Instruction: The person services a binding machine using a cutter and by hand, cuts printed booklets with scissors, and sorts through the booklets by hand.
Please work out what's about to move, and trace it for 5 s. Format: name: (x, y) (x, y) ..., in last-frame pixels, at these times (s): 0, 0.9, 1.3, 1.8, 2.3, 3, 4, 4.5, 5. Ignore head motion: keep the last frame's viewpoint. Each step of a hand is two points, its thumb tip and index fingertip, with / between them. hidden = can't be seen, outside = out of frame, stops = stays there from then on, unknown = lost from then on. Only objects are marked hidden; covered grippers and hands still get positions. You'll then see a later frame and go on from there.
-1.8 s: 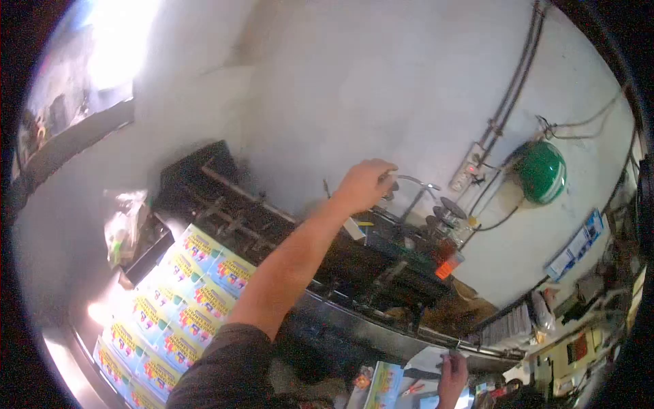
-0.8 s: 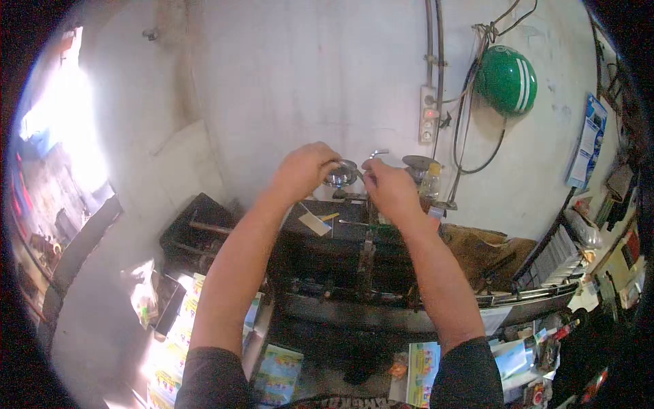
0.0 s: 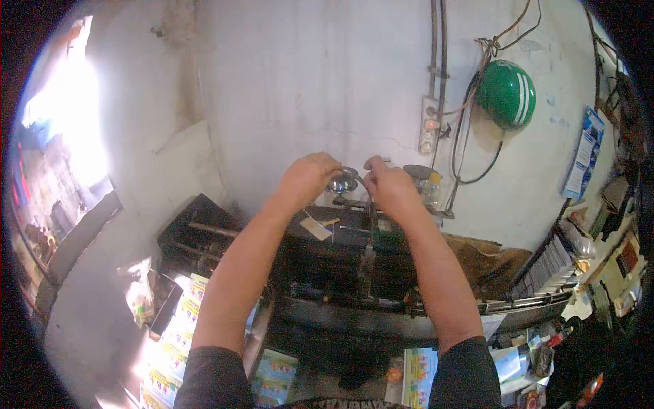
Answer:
left hand: (338, 174)/(338, 169) (338, 178)/(341, 170) (341, 179)/(343, 172) (341, 181)/(342, 169) (326, 177)/(320, 150) (358, 365)/(353, 354) (412, 403)/(393, 390) (410, 402)/(390, 389) (394, 393)/(379, 392)
right hand: (371, 179)/(373, 168) (367, 183)/(379, 168) (368, 182)/(381, 167) (367, 181)/(378, 170) (412, 243)/(422, 227) (468, 362)/(474, 355) (423, 391)/(431, 382) (463, 361)/(464, 348) (457, 366)/(451, 361)

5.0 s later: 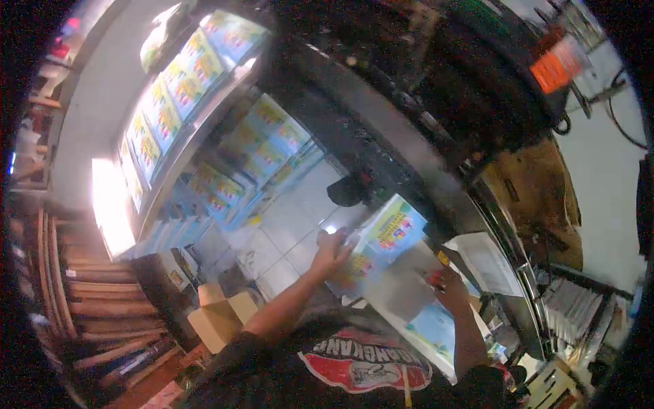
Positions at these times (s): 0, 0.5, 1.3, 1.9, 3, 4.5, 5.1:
orange-handled cutter: (434, 279) (423, 227) (419, 104) (421, 105) (422, 104) (419, 100) (413, 100)
left hand: (350, 248)/(341, 232) (286, 256)/(282, 250) (314, 280)/(307, 276) (304, 280)/(299, 277) (299, 286)/(296, 285) stops
right hand: (435, 288)/(436, 275) (421, 240)/(436, 230) (421, 119)/(439, 110) (421, 120)/(440, 114) (425, 120)/(440, 112) (430, 120)/(439, 104) (421, 125)/(435, 112)

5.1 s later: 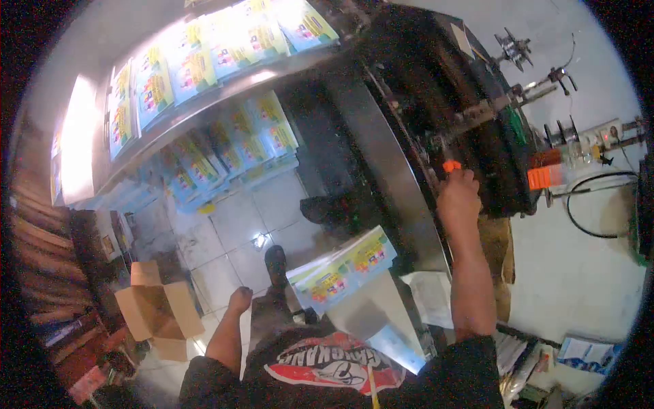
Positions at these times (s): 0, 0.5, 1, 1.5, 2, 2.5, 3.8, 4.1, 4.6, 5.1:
orange-handled cutter: (451, 165) (439, 166) (432, 167) (430, 170) (444, 174) (439, 165) (428, 160) (453, 171) (445, 165) (449, 162)
left hand: (253, 293)/(248, 289) (291, 229)/(288, 224) (408, 155)/(405, 147) (422, 147)/(422, 145) (404, 156)/(408, 150) (403, 160)/(403, 152) (378, 165)/(380, 156) (303, 230)/(292, 210) (276, 272)/(268, 264) (275, 271)/(267, 264)
right hand: (444, 182)/(457, 177) (448, 186)/(449, 173) (446, 183)/(437, 171) (445, 187)/(435, 172) (453, 193)/(446, 176) (446, 181)/(443, 166) (429, 169)/(439, 162) (455, 187)/(464, 178) (437, 173)/(455, 168) (447, 173)/(461, 166)

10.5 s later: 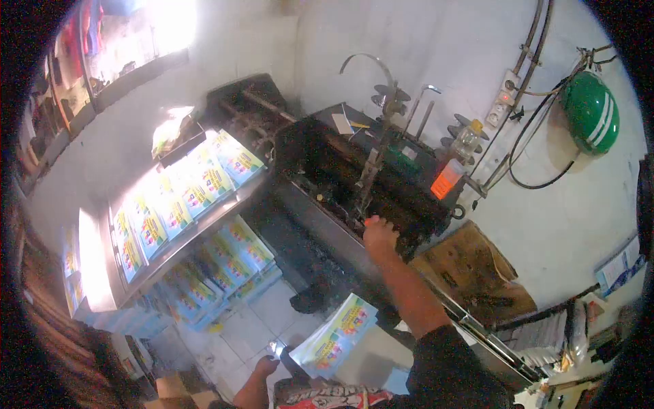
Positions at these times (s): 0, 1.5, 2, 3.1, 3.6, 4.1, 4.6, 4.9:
orange-handled cutter: (367, 222) (367, 224) (368, 224) (366, 223) (372, 230) (380, 334) (377, 339) (376, 341)
left hand: (280, 362)/(272, 357) (280, 366)/(275, 364) (279, 362)/(276, 363) (275, 368)/(269, 364) (275, 368)/(267, 361) (285, 348)/(279, 345) (297, 341)/(292, 335) (288, 344)/(283, 338)
right hand: (372, 226)/(377, 224) (370, 229)/(374, 224) (370, 232)/(374, 227) (366, 224)/(371, 224) (376, 239)/(383, 234) (375, 336)/(379, 335) (366, 349)/(381, 342) (376, 337)/(392, 335)

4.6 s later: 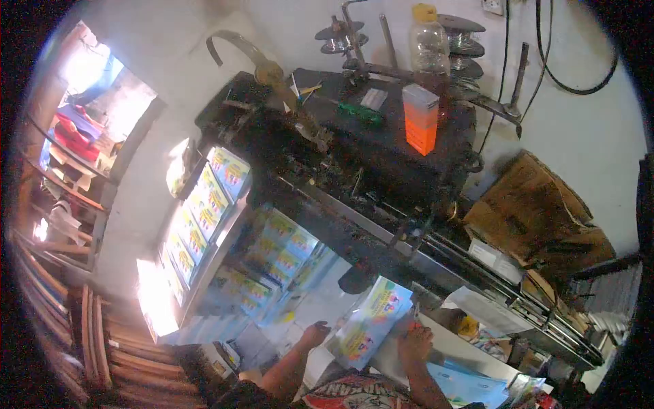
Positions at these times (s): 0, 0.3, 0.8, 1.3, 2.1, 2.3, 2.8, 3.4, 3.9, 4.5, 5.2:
left hand: (330, 331)/(328, 325) (329, 332)/(327, 326) (331, 330)/(330, 324) (339, 327)/(342, 324) (356, 349)/(352, 347) (356, 353)/(353, 352) (353, 353)/(352, 353) (291, 275)/(295, 276) (325, 169)/(314, 165) (326, 172)/(317, 166) (346, 309)/(347, 309)
right hand: (399, 338)/(419, 328) (413, 323)/(433, 318) (425, 311)/(432, 310) (432, 321)/(437, 318) (438, 313)/(445, 312) (427, 315)/(432, 311) (431, 317)/(434, 308) (428, 314)/(435, 312) (421, 305)/(429, 309) (424, 309)/(430, 303) (420, 315)/(428, 317)

